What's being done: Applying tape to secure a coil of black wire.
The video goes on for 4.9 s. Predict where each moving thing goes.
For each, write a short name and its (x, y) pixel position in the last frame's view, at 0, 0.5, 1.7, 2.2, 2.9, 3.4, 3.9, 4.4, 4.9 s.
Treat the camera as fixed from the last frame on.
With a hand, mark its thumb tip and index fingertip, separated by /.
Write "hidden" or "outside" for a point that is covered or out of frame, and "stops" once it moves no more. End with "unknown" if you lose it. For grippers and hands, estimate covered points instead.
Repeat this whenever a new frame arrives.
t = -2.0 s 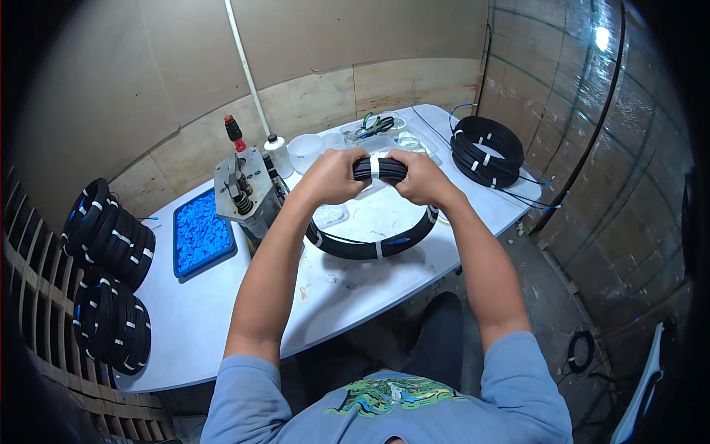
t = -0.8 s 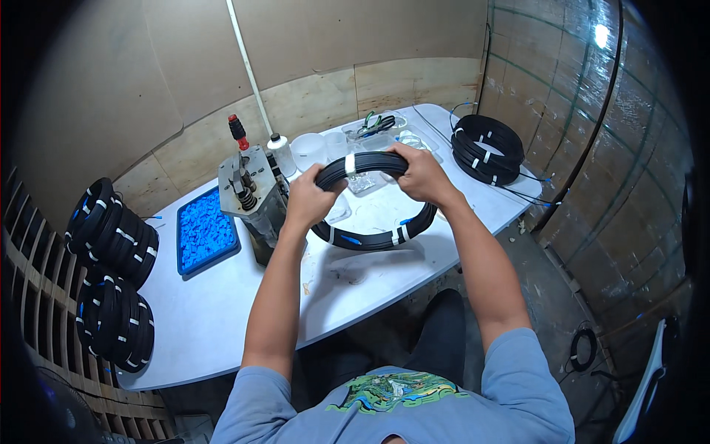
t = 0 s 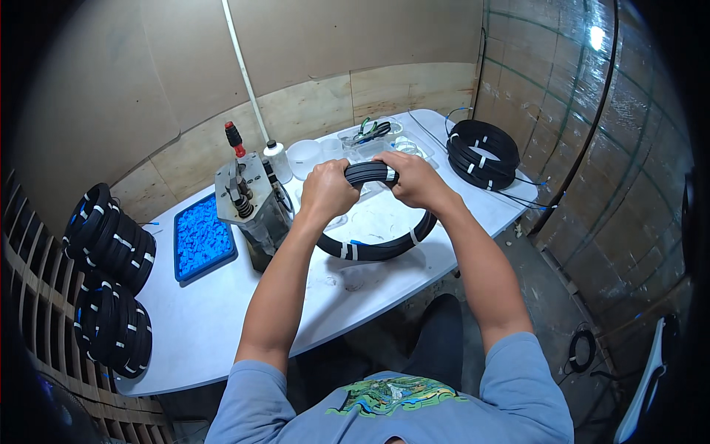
left hand: (356, 184)/(348, 178) (335, 187)/(324, 180) (318, 197)/(310, 188) (327, 197)/(312, 182) (361, 188)/(353, 176) (327, 201)/(314, 198) (324, 189)/(315, 188) (323, 214)/(320, 215) (299, 209)/(294, 188)
right hand: (388, 181)/(378, 162) (401, 194)/(405, 183) (413, 198)/(413, 202) (417, 200)/(416, 203) (390, 185)/(391, 166) (413, 184)/(416, 182) (395, 188)/(401, 179) (413, 191)/(417, 189) (425, 182)/(447, 159)

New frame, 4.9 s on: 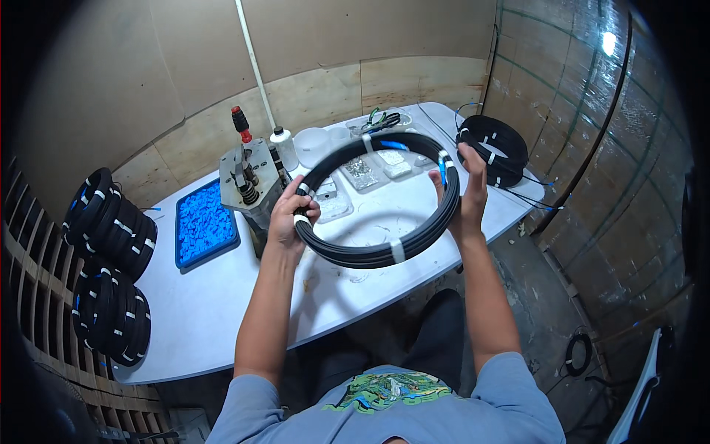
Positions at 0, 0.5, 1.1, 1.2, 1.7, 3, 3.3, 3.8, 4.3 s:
black wire coil with white tape bands: (377, 200) (375, 202) (378, 194) (377, 194) (388, 219) (377, 203) (384, 213) (388, 217) (378, 209)
left hand: (303, 198)/(298, 177) (319, 195)/(319, 194) (326, 189)/(322, 195) (325, 191)/(321, 196) (353, 198)/(342, 194) (323, 194)/(320, 204) (327, 192)/(328, 197) (334, 211)/(327, 205) (318, 202)/(316, 205)
right hand: (433, 175)/(457, 153) (428, 201)/(432, 191) (436, 193)/(439, 183) (436, 191)/(440, 185) (435, 193)/(424, 159) (435, 204)/(435, 184) (443, 202)/(438, 174) (443, 188)/(433, 170) (435, 204)/(442, 179)

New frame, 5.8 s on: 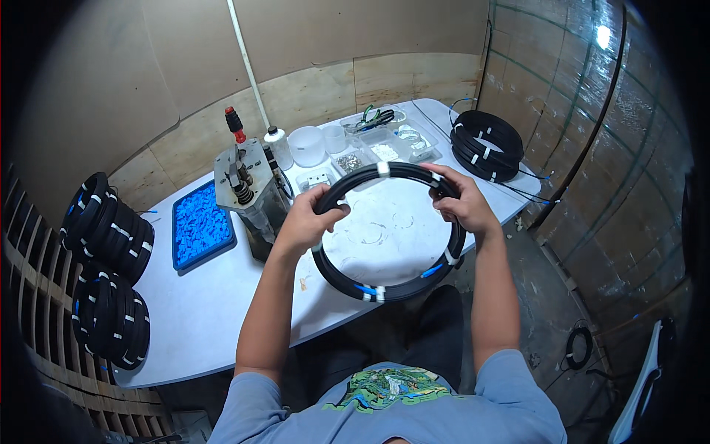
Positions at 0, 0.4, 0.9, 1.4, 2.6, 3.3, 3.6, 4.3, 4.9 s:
black wire coil with white tape bands: (388, 231) (378, 199) (373, 196) (375, 193) (382, 207) (381, 212) (387, 217) (373, 205) (375, 211)
left hand: (346, 210)/(341, 203) (323, 199)/(316, 198) (314, 198)/(310, 200) (288, 184)/(312, 192) (307, 181)/(320, 200) (330, 192)/(324, 205) (332, 194)/(330, 202) (318, 201)/(311, 208) (318, 203)/(313, 212)
right hand: (439, 204)/(425, 163) (434, 187)/(435, 160) (428, 201)/(441, 170) (451, 199)/(438, 185) (443, 194)/(437, 197) (437, 203)/(437, 202) (448, 196)/(441, 177) (438, 197)/(432, 202) (437, 203)/(432, 206)

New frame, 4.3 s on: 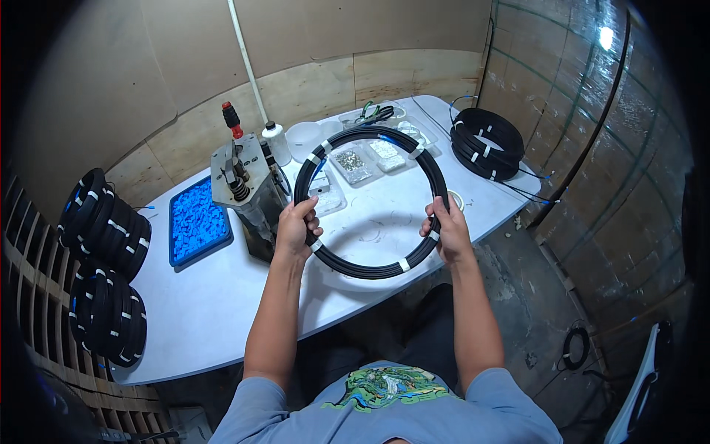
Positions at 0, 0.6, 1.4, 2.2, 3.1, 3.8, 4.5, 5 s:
black wire coil with white tape bands: (372, 202) (373, 209) (381, 215) (369, 202) (376, 208) (384, 227) (366, 199) (369, 202)
left hand: (316, 198)/(309, 205) (316, 200)/(311, 209) (328, 203)/(325, 205) (312, 197)/(304, 208) (324, 198)/(317, 212) (333, 207)/(332, 207) (307, 198)/(301, 210) (313, 197)/(296, 178)
right hand: (437, 195)/(431, 200) (436, 201)/(431, 205) (435, 200)/(434, 181) (427, 199)/(429, 189) (431, 209)/(435, 208) (432, 206)/(428, 168) (425, 194)/(427, 178) (435, 198)/(440, 185)

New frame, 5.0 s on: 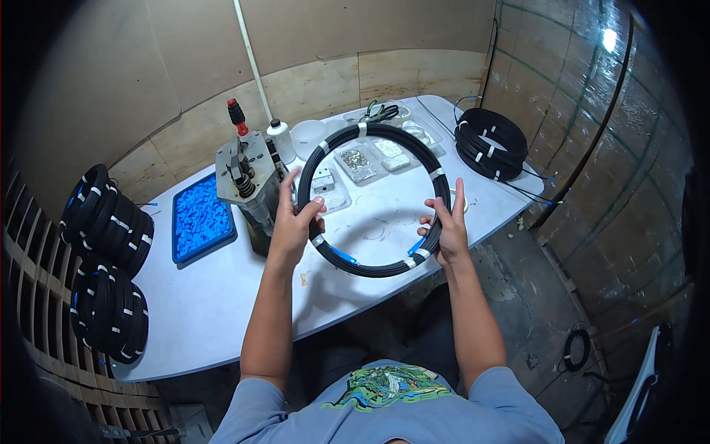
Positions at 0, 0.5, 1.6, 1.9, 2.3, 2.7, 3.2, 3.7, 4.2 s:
black wire coil with white tape bands: (374, 200) (380, 192) (379, 212) (376, 209) (383, 216) (382, 216) (370, 200) (375, 198) (381, 217)
left hand: (318, 194)/(301, 175) (293, 188)/(308, 219) (328, 207)/(325, 208) (326, 205)/(323, 203) (329, 199)/(329, 205) (329, 203)/(325, 206) (316, 200)/(311, 207) (321, 198)/(319, 206) (330, 197)/(325, 186)
right hand: (440, 197)/(445, 183) (443, 210)/(440, 193) (445, 198)/(437, 199) (440, 194)/(433, 192) (433, 201)/(434, 177) (427, 184)/(423, 155) (424, 206)/(428, 204) (430, 205)/(433, 197) (431, 201)/(430, 173)

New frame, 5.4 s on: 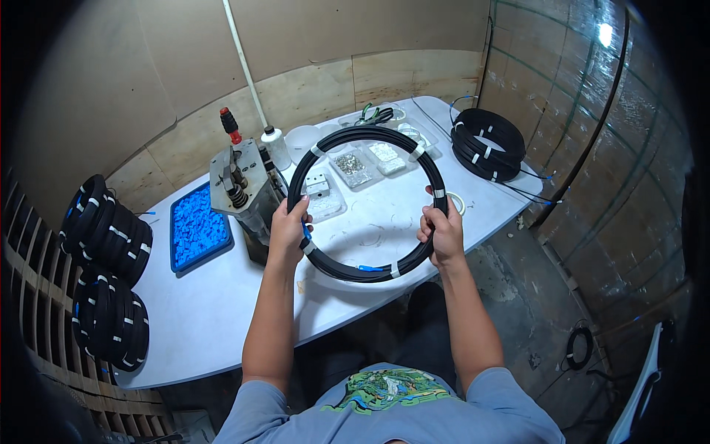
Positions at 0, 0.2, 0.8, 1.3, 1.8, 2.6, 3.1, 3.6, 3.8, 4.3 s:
black wire coil with white tape bands: (368, 204) (369, 204) (378, 222) (366, 204) (358, 199) (362, 194) (363, 195) (365, 204) (367, 215) (369, 215)
left hand: (306, 196)/(305, 204) (309, 198)/(307, 206) (332, 203)/(326, 202) (310, 209)/(303, 211) (303, 213)/(299, 221) (303, 206)/(305, 215) (305, 207)/(305, 212) (300, 207)/(278, 186) (287, 206)/(297, 193) (310, 218)/(301, 235)
right hand: (424, 208)/(424, 191) (426, 209)/(426, 192) (431, 202)/(422, 174) (437, 183)/(422, 182) (421, 203)/(417, 203) (429, 195)/(425, 191) (435, 197)/(429, 204) (449, 197)/(442, 179) (454, 197)/(441, 177) (429, 193)/(436, 202)

